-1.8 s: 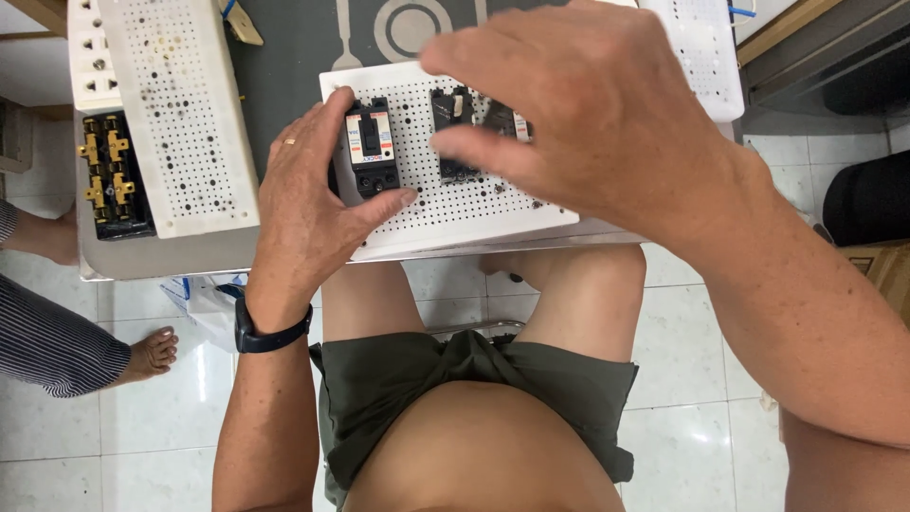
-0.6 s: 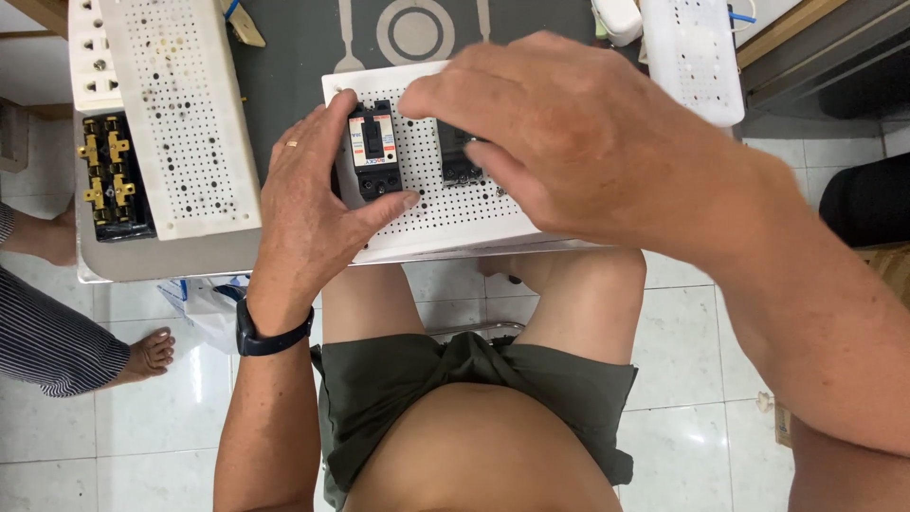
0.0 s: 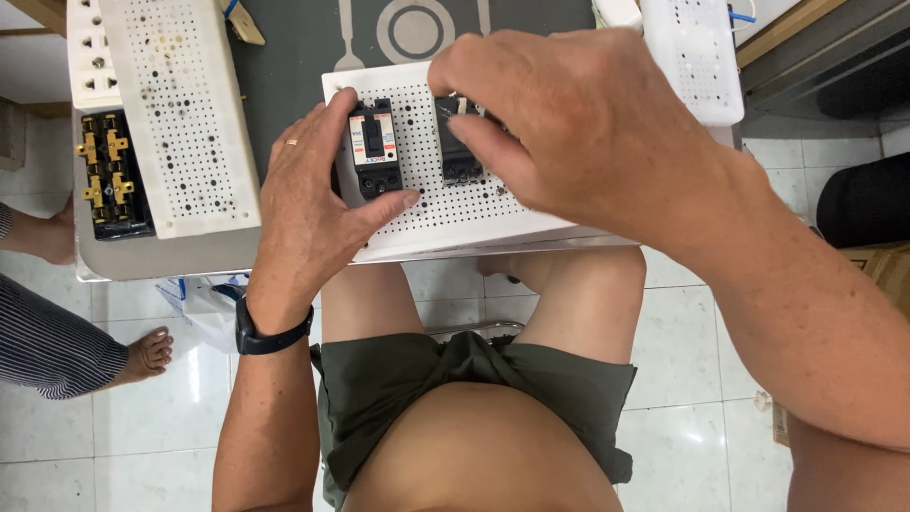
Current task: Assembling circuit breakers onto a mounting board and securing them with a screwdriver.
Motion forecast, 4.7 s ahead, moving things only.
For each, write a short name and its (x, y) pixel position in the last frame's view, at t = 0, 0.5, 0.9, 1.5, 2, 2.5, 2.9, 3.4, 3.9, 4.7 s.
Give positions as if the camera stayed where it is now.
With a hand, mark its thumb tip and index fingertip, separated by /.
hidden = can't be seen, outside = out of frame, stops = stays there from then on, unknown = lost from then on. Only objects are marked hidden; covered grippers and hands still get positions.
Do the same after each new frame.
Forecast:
right hand: (471, 105)/(465, 92) (474, 125)/(559, 107) (458, 118)/(458, 111) (476, 115)/(452, 93) (487, 132)/(433, 126) (517, 147)/(488, 153) (491, 114)/(435, 83) (497, 121)/(444, 114) (455, 102)/(490, 96) (451, 131)/(427, 83)

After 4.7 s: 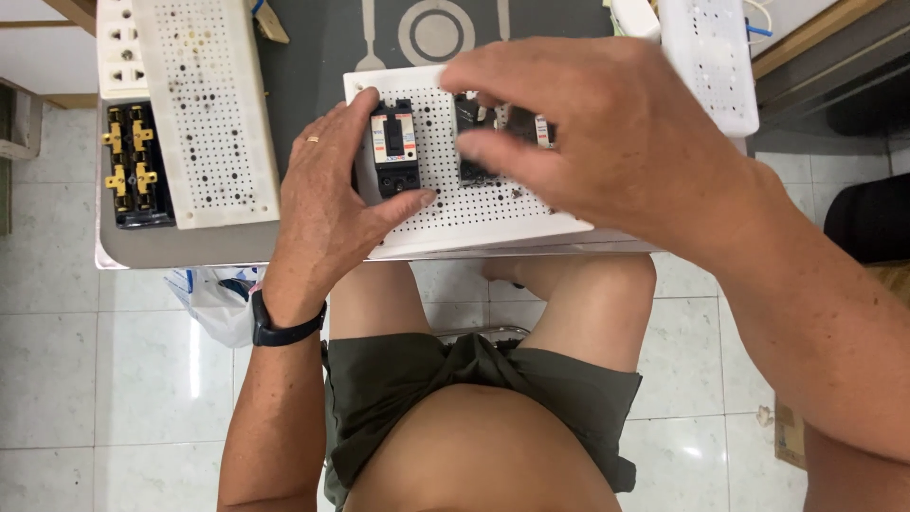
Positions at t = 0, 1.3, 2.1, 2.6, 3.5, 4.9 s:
right hand: (471, 130)/(452, 82) (501, 125)/(456, 97) (516, 98)/(464, 77) (508, 119)/(460, 74) (456, 141)/(487, 111) (501, 115)/(443, 85)

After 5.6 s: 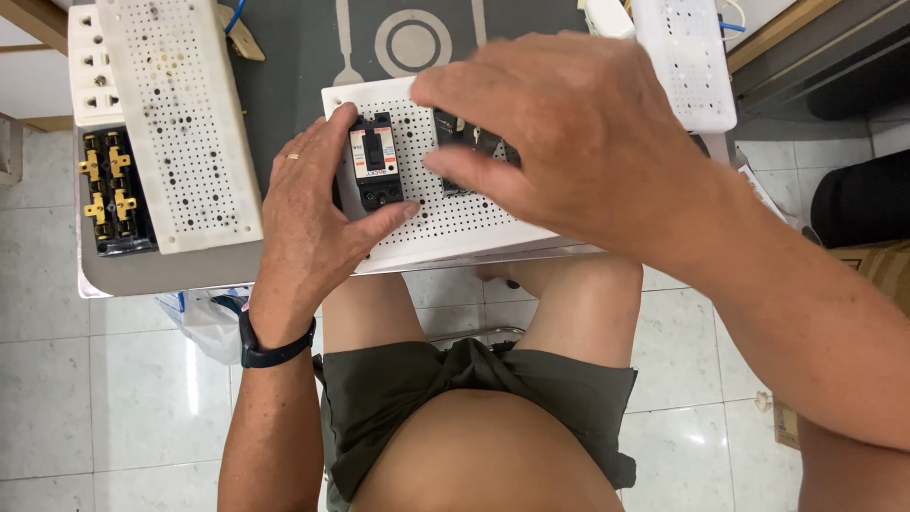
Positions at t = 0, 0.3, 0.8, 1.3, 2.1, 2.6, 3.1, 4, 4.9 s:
right hand: (426, 148)/(431, 102) (494, 137)/(417, 94) (467, 106)/(447, 122) (488, 148)/(400, 128) (476, 134)/(425, 118) (467, 138)/(431, 90) (477, 146)/(480, 157) (478, 175)/(391, 63) (477, 137)/(421, 76)

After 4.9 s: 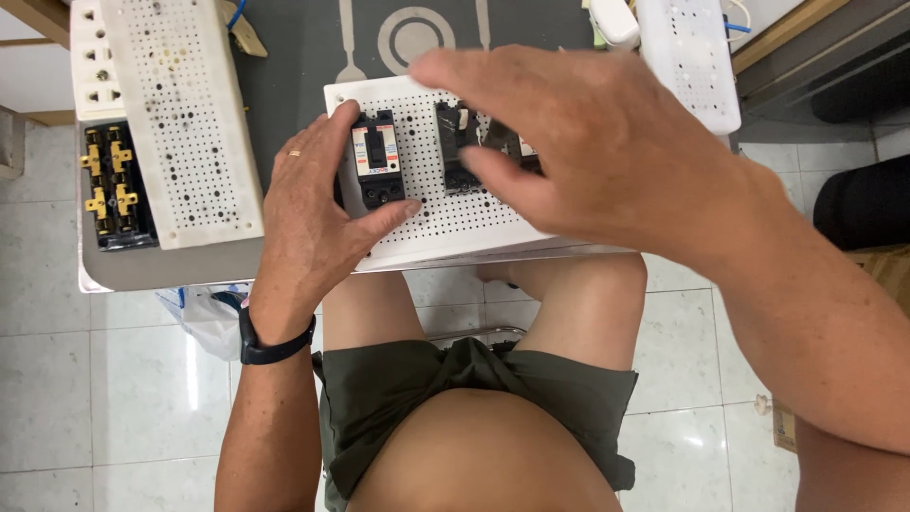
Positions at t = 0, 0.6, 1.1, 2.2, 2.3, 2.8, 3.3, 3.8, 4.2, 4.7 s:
right hand: (481, 136)/(426, 74) (470, 133)/(454, 93) (465, 136)/(464, 110) (412, 167)/(389, 120) (456, 142)/(379, 124) (470, 153)/(377, 117) (432, 134)/(425, 129) (426, 131)/(413, 103) (448, 115)/(403, 120) (477, 155)/(367, 154)

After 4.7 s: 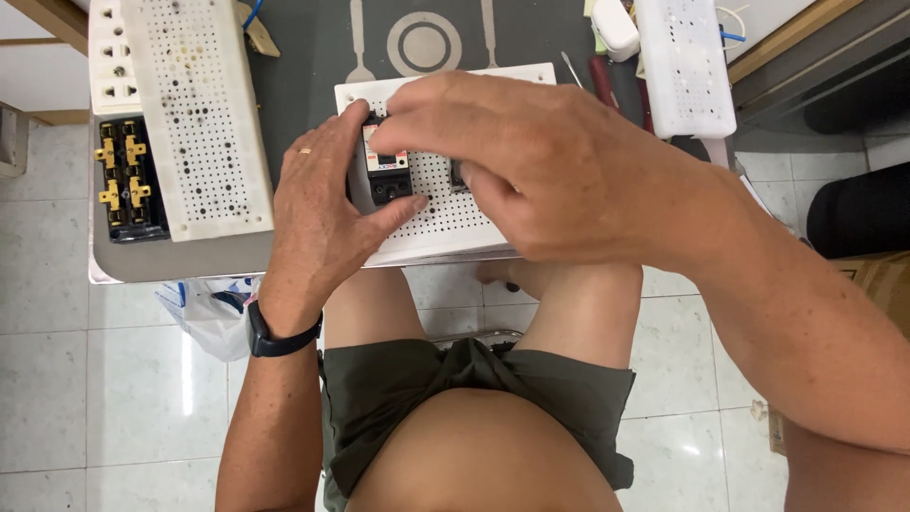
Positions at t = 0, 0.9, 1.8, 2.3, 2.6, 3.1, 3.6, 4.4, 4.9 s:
right hand: (485, 148)/(382, 143) (476, 127)/(400, 89) (461, 156)/(508, 125) (487, 137)/(416, 120) (492, 157)/(395, 135) (415, 180)/(402, 123) (440, 120)/(443, 102) (439, 139)/(415, 94) (443, 121)/(412, 88)

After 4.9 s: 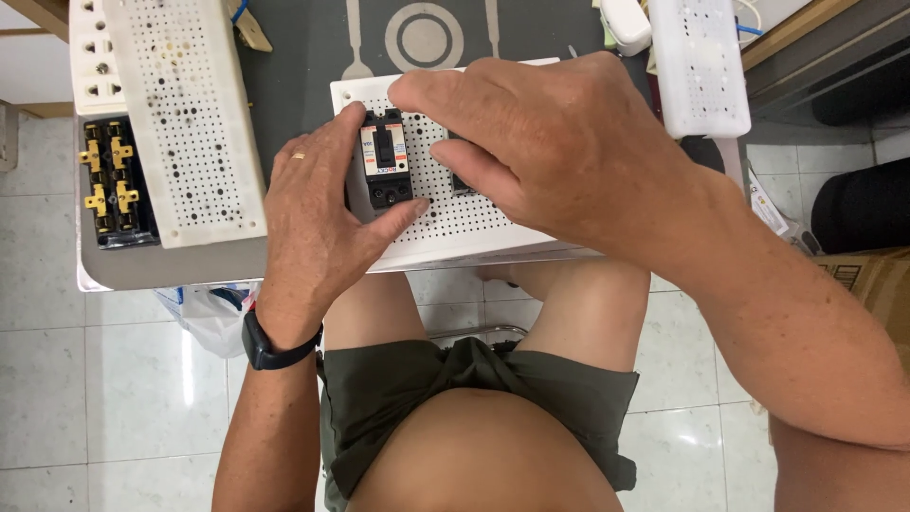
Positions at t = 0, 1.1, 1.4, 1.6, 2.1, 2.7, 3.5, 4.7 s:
black and blue precision screwdriver: hidden (583, 167) (575, 164) (573, 167) (552, 153) (536, 152) (545, 154) (570, 156)
right hand: (444, 124)/(411, 91) (566, 136)/(544, 121) (561, 136)/(541, 120) (561, 144)/(525, 116) (539, 125)/(508, 110) (488, 130)/(530, 117) (521, 95)/(532, 127) (519, 157)/(514, 82)

